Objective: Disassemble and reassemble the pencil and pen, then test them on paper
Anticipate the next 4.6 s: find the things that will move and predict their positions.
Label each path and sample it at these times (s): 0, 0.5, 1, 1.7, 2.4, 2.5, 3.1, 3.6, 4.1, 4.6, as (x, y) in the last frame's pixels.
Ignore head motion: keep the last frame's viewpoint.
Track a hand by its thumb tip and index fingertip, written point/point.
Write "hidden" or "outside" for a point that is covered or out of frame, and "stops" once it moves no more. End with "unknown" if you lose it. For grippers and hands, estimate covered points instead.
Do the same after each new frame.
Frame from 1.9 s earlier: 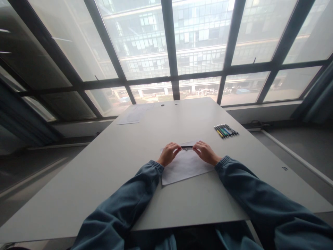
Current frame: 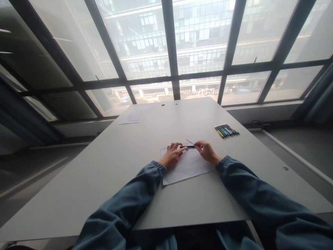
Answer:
thin pen refill: (192, 143) (192, 143) (193, 143) (187, 147) (187, 149) (187, 149) (187, 151) (187, 151) (183, 144) (182, 144)
left hand: (182, 153)/(188, 149) (184, 154)/(188, 151) (183, 152)/(185, 152) (182, 148)/(182, 146) (184, 151)/(184, 149) (184, 151)/(184, 149) (185, 152)/(185, 152) (185, 151)/(186, 153) (180, 145)/(180, 147) (180, 145)/(180, 148)
right hand: (196, 146)/(194, 147) (196, 145)/(194, 146) (196, 146)/(194, 146) (194, 148)/(193, 149) (193, 150)/(191, 152) (193, 150)/(191, 152) (192, 150)/(191, 152) (191, 150)/(191, 153) (197, 144)/(193, 142) (195, 148)/(194, 148)

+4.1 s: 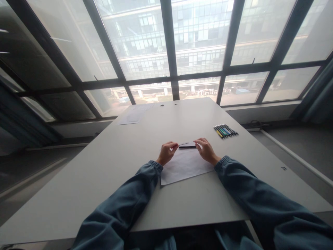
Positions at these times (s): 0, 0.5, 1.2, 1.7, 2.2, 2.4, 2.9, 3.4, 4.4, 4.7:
black pen: (188, 147) (188, 147) (195, 141) (195, 141) (192, 143) (190, 144) (188, 145) (189, 146) (186, 146) (186, 146)
thin pen refill: (182, 144) (181, 144) (175, 141) (178, 142) (179, 144) (179, 146) hidden hidden hidden hidden
left hand: (179, 146)/(180, 148) (179, 146)/(179, 148) (172, 143)/(174, 144) (174, 143)/(175, 146) (176, 145)/(178, 148) (178, 146)/(179, 148) (179, 147)/(181, 149) (180, 148)/(181, 148) (176, 143)/(175, 142) (176, 144)/(176, 140)
right hand: (196, 144)/(192, 142) (194, 148)/(193, 148) (201, 142)/(198, 142) (201, 142)/(198, 141) (199, 143)/(195, 142) (197, 144)/(194, 143) (196, 145)/(192, 145) (196, 145)/(192, 145) (192, 149)/(190, 149) (192, 149)/(190, 149)

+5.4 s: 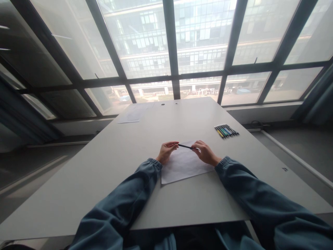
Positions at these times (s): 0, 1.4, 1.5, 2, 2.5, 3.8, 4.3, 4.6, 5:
left hand: (178, 145)/(179, 143) (179, 145)/(181, 144) (178, 145)/(180, 143) (179, 146)/(181, 144) (180, 147)/(181, 144) (178, 143)/(175, 152) (179, 145)/(179, 147) (180, 146)/(180, 145) (176, 142)/(177, 145)

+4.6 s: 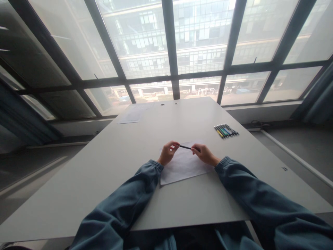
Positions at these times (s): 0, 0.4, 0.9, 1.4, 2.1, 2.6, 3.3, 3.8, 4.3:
left hand: (179, 146)/(180, 146) (176, 143)/(177, 145) (178, 144)/(177, 150) (179, 145)/(178, 146) (177, 143)/(177, 148) (178, 144)/(176, 153) (180, 145)/(179, 148) stops

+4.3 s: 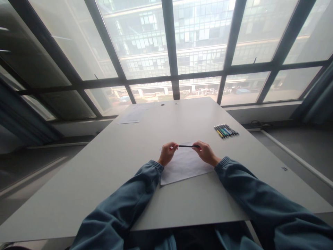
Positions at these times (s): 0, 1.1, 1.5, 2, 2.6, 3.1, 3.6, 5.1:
black pen: (188, 146) (191, 145) (192, 146) (203, 146) (204, 147) (199, 138) (205, 142) (196, 149)
left hand: (178, 145)/(178, 149) (181, 148)/(181, 147) (182, 149)/(184, 150) (178, 145)/(180, 149) (177, 145)/(179, 148) (180, 152)/(180, 149) (182, 156)/(183, 151) (184, 157)/(184, 150)
right hand: (193, 148)/(192, 147) (194, 144)/(194, 142) (198, 140)/(194, 143) (211, 134)/(208, 142) (205, 136)/(204, 138) (205, 134)/(202, 138) (198, 141)/(198, 141) (188, 153)/(191, 154)

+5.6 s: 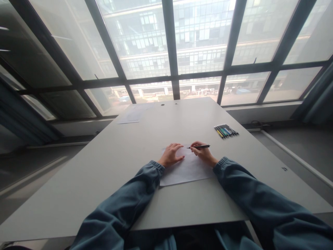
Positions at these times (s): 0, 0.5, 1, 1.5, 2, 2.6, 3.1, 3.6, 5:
black pen: (199, 147) (194, 150) (186, 143) (185, 143) (192, 140) (215, 133) (215, 134) (214, 132) hidden
left hand: (184, 156)/(185, 147) (184, 152)/(184, 151) (179, 146)/(180, 145) (178, 146)/(178, 145) (175, 143)/(174, 137) (176, 148)/(179, 146) (178, 150)/(181, 151) (179, 152)/(181, 147) (178, 148)/(178, 143)
right hand: (191, 147)/(191, 148) (190, 151)/(188, 151) (198, 141)/(195, 137) (193, 144)/(191, 139) (196, 142)/(195, 141) (217, 134)/(218, 134) (217, 136)/(218, 136) (212, 134)/(212, 132) (211, 131)/(210, 126)

